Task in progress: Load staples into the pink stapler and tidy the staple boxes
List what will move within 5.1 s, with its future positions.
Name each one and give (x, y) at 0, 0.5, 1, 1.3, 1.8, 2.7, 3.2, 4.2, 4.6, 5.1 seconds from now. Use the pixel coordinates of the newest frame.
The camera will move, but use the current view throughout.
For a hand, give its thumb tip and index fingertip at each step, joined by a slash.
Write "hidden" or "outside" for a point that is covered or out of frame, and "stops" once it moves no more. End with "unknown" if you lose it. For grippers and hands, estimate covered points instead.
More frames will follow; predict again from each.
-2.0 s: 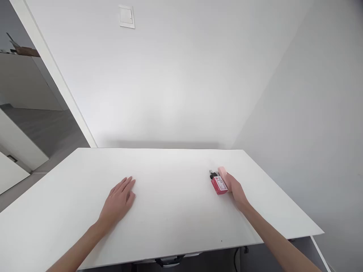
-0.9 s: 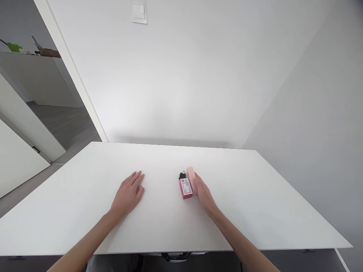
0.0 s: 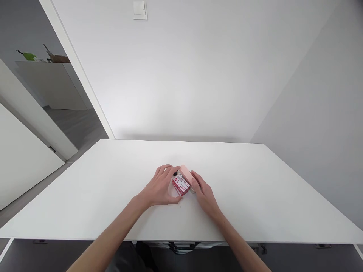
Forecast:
red and white staple box: (181, 184) (179, 185) (159, 187) (136, 171) (127, 179) (112, 185) (111, 188) (118, 188) (122, 187) (122, 187)
red and white staple box: (181, 187) (179, 188) (161, 189) (138, 174) (130, 182) (128, 185) (128, 185) (134, 180) (127, 179) (127, 179)
red and white staple box: (181, 190) (179, 190) (162, 191) (141, 176) (139, 175) (139, 175) (139, 175) (139, 173) (132, 173) (132, 173)
black binder clip: (175, 173) (175, 173) (175, 173) (175, 173) (175, 173) (175, 173) (175, 173) (175, 173) (175, 173) (164, 164)
left hand: (181, 197)/(184, 169) (185, 195)/(180, 170) (164, 194)/(157, 174) (144, 176)/(132, 164) (135, 183)/(123, 171) (121, 187)/(107, 179) (121, 190)/(108, 180) (140, 180)/(140, 171) (157, 182)/(161, 172) (169, 175)/(173, 166)
right hand: (194, 178)/(190, 171) (189, 185)/(186, 174) (188, 190)/(188, 179) (188, 190)/(187, 180) (188, 190)/(186, 181) (186, 193)/(186, 180) (187, 194)/(187, 180) (187, 194)/(187, 181) (187, 193)/(187, 180) (190, 189)/(189, 179)

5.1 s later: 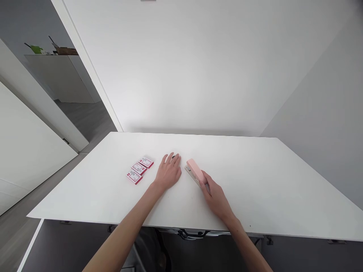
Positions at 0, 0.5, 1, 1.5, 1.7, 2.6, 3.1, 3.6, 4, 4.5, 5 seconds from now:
pink stapler: (195, 172) (195, 172) (193, 180) (193, 188) (192, 189) (197, 190) stops
black binder clip: (174, 156) (161, 157) (148, 157) stops
left hand: (179, 167)/(182, 158) (162, 164)/(154, 153) (186, 187)/(189, 174) (189, 192)/(188, 191) (191, 194)/(189, 193) (194, 199)/(192, 195) (194, 197)/(196, 196) (194, 197)/(194, 197) (193, 197)/(192, 198) (194, 193)/(193, 196) (193, 193)/(191, 196)
right hand: (202, 181)/(199, 171) (201, 182)/(199, 172) (203, 186)/(199, 175) (194, 194)/(193, 184) (194, 194)/(194, 187) (200, 193)/(199, 186) stops

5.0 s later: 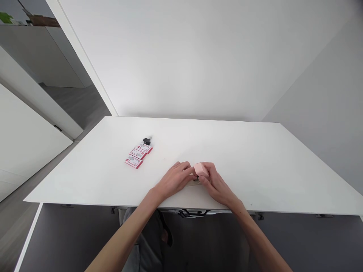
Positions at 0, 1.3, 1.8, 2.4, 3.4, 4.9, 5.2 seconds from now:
pink stapler: (200, 171) (195, 172) (196, 172) (192, 173) (147, 168) (115, 156) (115, 158)
left hand: (194, 175)/(193, 179) (165, 158)/(164, 158) (174, 165)/(176, 163) (172, 164)/(176, 160) (137, 174)/(134, 167) (138, 170)/(138, 161) (136, 173)/(137, 163)
right hand: (201, 176)/(198, 168) (201, 174)/(201, 168) (200, 174)/(200, 168) (196, 176)/(191, 168) (200, 173)/(200, 154) (199, 174)/(194, 164) (199, 174)/(193, 167)

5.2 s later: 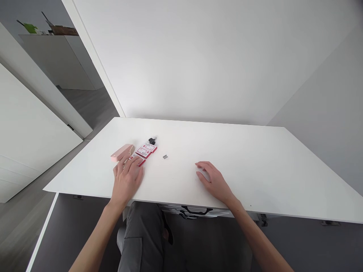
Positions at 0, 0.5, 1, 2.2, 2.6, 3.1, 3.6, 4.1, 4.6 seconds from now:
red and white staple box: (138, 159) (137, 162) (140, 166) (174, 153) (174, 150) (174, 152) (173, 153) (176, 159) (176, 159)
small strip of metal staples: (165, 156) (165, 156) (165, 157) (187, 140) (186, 142) (184, 146) (181, 148) (178, 153) (179, 146)
left hand: (142, 168)/(143, 159) (141, 171)/(143, 161) (145, 172)/(141, 159) (182, 158)/(174, 148) (177, 154)/(171, 146) (178, 155)/(172, 148) (175, 150)/(173, 146) (175, 150)/(179, 162) (176, 150)/(181, 164)
right hand: (200, 173)/(195, 166) (177, 163)/(174, 159) (167, 157)/(167, 157) (190, 141)/(187, 144) (188, 143)/(185, 145) (186, 147)/(184, 150) (184, 148)/(182, 151) (180, 153)/(178, 155) (182, 150)/(180, 149)

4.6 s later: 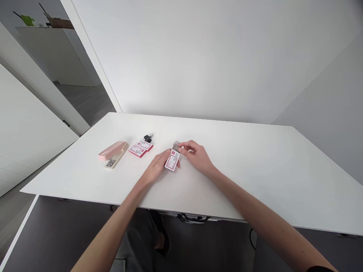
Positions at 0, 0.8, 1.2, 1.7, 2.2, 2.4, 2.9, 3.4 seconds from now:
red and white staple box: (172, 159) (171, 160) (169, 159) (142, 159) (132, 167) (128, 170) (127, 164) (132, 162)
left hand: (172, 149)/(178, 165) (172, 151)/(178, 160) (168, 148)/(174, 150) (143, 154)/(140, 151) (151, 168)/(147, 159) (151, 171)/(151, 172) (149, 168)/(147, 169) (149, 169)/(147, 172)
right hand: (179, 149)/(177, 148) (178, 151)/(174, 151) (176, 154)/(169, 150) (180, 151)/(177, 149) (180, 153)/(177, 152) (180, 154)/(177, 153) stops

